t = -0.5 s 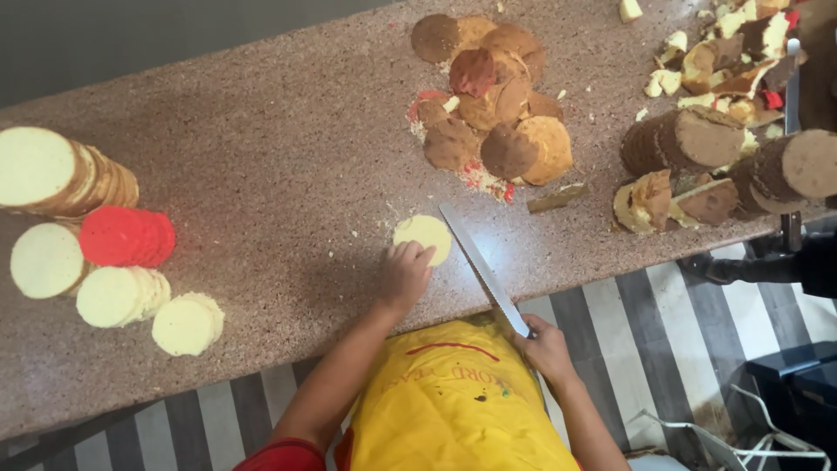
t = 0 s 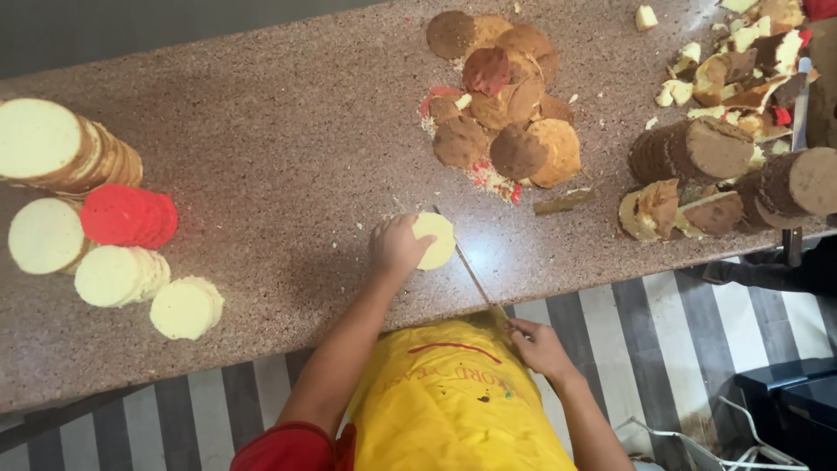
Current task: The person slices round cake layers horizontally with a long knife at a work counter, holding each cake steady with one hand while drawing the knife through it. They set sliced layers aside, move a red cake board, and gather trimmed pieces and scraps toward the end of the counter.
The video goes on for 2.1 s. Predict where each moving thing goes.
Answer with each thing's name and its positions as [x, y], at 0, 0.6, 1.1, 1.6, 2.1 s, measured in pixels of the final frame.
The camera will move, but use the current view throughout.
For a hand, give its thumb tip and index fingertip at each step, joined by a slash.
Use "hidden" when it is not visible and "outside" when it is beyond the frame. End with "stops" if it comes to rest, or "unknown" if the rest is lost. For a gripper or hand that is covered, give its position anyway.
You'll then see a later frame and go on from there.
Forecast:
long cake knife: [479, 285] [477, 275] [462, 263] [378, 251] [468, 214]
round pale yellow cake layer: [429, 241] [434, 240] [298, 251] [202, 314] hidden
left hand: [434, 239]/[413, 215] [437, 255]/[426, 226] [291, 256]/[276, 234] [182, 314]/[195, 302] [286, 280]/[284, 272]
right hand: [511, 333]/[507, 321] [517, 329]/[511, 320] [497, 316]/[496, 307] [423, 283]/[426, 280] [495, 243]/[494, 245]

